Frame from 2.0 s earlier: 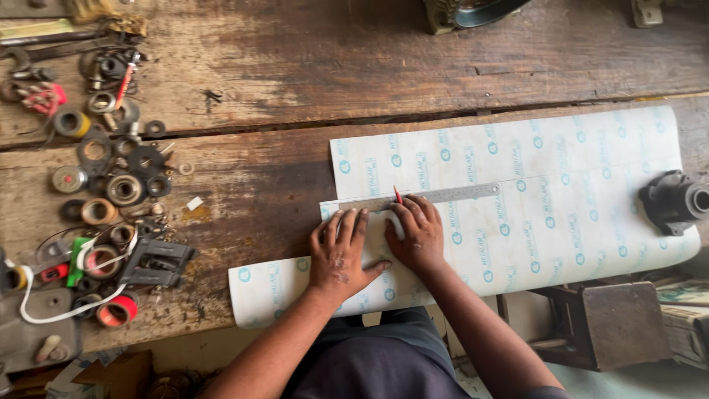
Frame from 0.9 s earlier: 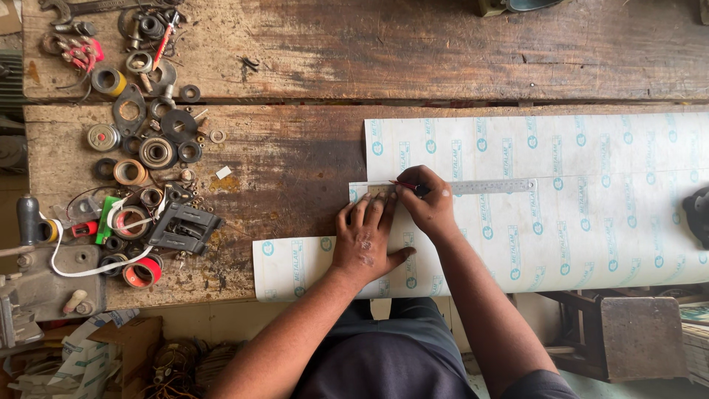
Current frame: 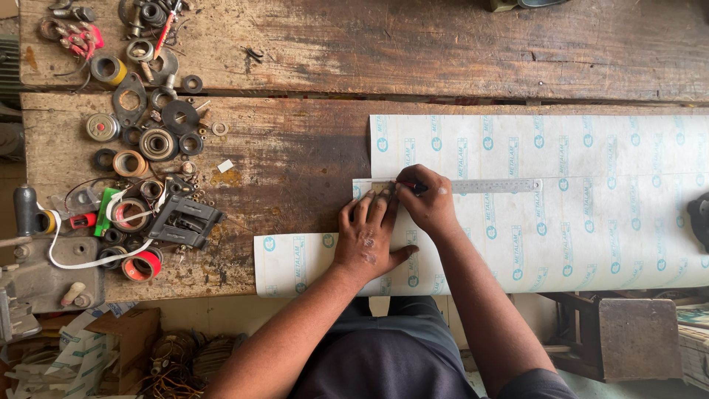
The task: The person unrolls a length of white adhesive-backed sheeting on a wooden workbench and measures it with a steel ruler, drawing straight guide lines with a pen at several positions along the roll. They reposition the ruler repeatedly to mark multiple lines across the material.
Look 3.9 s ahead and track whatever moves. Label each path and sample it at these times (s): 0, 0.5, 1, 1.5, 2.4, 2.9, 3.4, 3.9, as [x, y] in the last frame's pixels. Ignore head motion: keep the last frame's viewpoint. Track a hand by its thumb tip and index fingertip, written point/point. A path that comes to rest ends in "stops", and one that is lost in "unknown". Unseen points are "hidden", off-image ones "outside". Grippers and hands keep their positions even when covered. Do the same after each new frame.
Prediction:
red and black pen: [408, 185] [434, 183] [425, 186] [423, 187] [442, 186] [441, 185] [453, 189] [447, 192]
right hand: [400, 185]/[401, 178] [427, 183]/[428, 179] [417, 186]/[419, 181] [416, 184]/[417, 180] [434, 186]/[435, 182] [433, 184]/[434, 179] [445, 188]/[448, 185] [439, 192]/[441, 188]

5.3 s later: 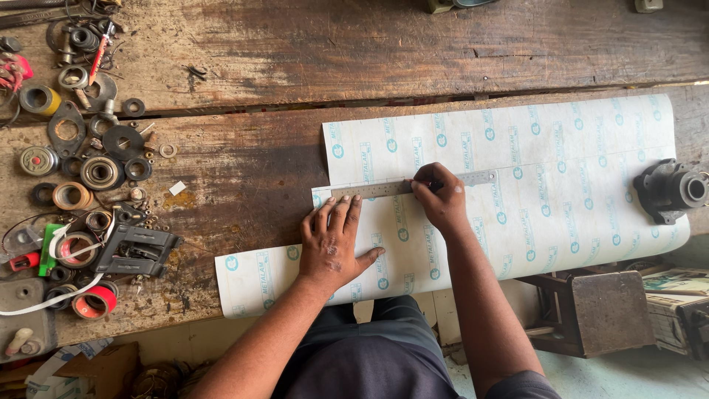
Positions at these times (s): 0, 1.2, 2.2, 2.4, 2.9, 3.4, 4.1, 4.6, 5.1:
steel ruler: [413, 185] [408, 186] [405, 187] [405, 187] [403, 186] [396, 185] stops
left hand: [382, 252]/[356, 199] [375, 250]/[350, 199] [371, 251]/[346, 200] [371, 251]/[346, 200] [376, 255]/[343, 198] [375, 238]/[335, 197] [369, 237]/[332, 201] [365, 235]/[330, 199] [365, 235]/[340, 202]

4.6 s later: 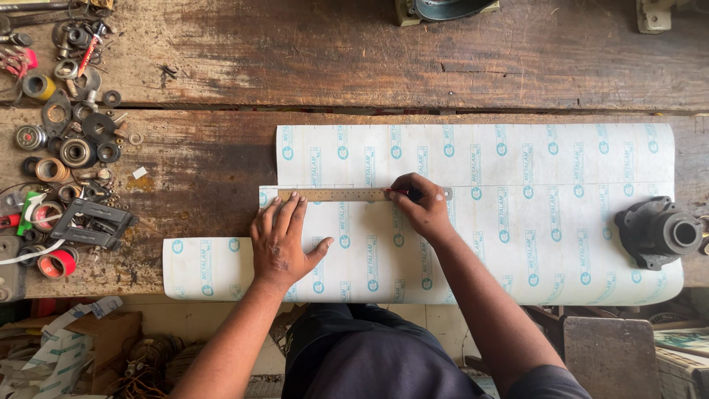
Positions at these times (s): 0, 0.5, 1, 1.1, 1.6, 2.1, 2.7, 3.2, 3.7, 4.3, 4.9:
red and black pen: [401, 192] [398, 193] [401, 192] [400, 193] [406, 193] [407, 190] [408, 190] [416, 195] [418, 193] [425, 191] [424, 190]
right hand: [394, 195]/[394, 191] [392, 196]/[392, 192] [393, 195]/[396, 193] [392, 197]/[394, 193] [397, 195]/[400, 191] [398, 191]/[403, 189] [400, 190]/[402, 186] [408, 198]/[409, 194] [411, 194]/[413, 192] [415, 189]/[418, 188] [414, 188]/[417, 186]

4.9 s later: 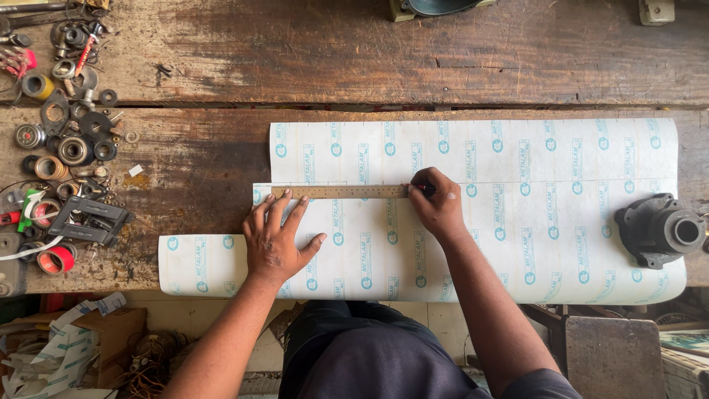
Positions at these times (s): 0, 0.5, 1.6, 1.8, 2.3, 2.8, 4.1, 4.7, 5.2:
steel ruler: [359, 192] [360, 192] [357, 192] [357, 192] [357, 192] [358, 190] [497, 180] [480, 184] [493, 190]
red and black pen: [422, 187] [433, 181] [432, 193] [437, 193] [434, 189] [436, 186] [459, 175] [433, 190] [450, 200]
left hand: [325, 236]/[305, 202] [324, 235]/[304, 201] [321, 236]/[301, 202] [320, 237]/[300, 203] [320, 236]/[300, 202] [322, 235]/[302, 201] [331, 210]/[319, 191] [414, 230]/[405, 193] [430, 238]/[415, 195]
right hand: [412, 186]/[415, 184] [429, 182]/[427, 178] [426, 194]/[427, 191] [430, 194]/[431, 191] [429, 190]/[431, 186] [429, 185]/[430, 182] [433, 206]/[451, 179] [427, 220]/[425, 197] [442, 228]/[443, 206]

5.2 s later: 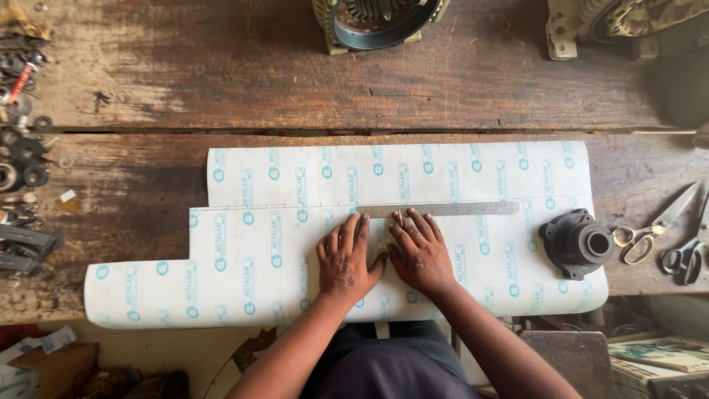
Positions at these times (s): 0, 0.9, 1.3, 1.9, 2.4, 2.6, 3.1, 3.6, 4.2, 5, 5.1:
red and black pen: [399, 219] [401, 228] [400, 229] [402, 228] [393, 228] [394, 226] [411, 218] [398, 208] [400, 205] [417, 204] [420, 206]
left hand: [381, 257]/[364, 215] [383, 265]/[363, 221] [383, 267]/[361, 224] [383, 268]/[365, 223] [380, 267]/[373, 224] [376, 272]/[370, 224] [383, 260]/[371, 218] [392, 258]/[377, 217] stops
right hand: [392, 247]/[393, 226] [396, 256]/[394, 233] [395, 257]/[393, 234] [395, 258]/[394, 234] [389, 258]/[391, 232] [387, 257]/[387, 233] [402, 238]/[402, 221] [387, 209]/[391, 205] [390, 205]/[393, 202] [406, 204]/[406, 201] [410, 207]/[410, 204]

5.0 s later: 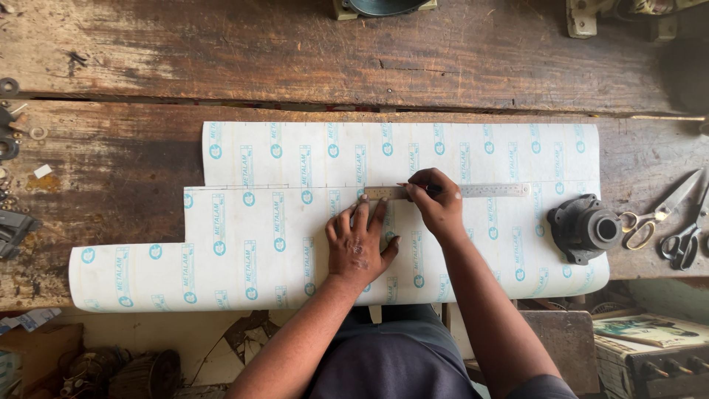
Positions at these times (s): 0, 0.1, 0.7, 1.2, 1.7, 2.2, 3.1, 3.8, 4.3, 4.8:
red and black pen: [420, 186] [423, 188] [419, 187] [416, 187] [432, 187] [430, 188] [430, 187] [445, 190] [431, 188] [432, 182]
right hand: [409, 185]/[409, 182] [413, 189]/[413, 185] [408, 188]/[409, 185] [406, 187]/[409, 184] [424, 186]/[423, 183] [420, 189]/[422, 187] [420, 186]/[423, 184] [435, 190]/[435, 185] [421, 187]/[424, 184] [424, 184]/[426, 181]

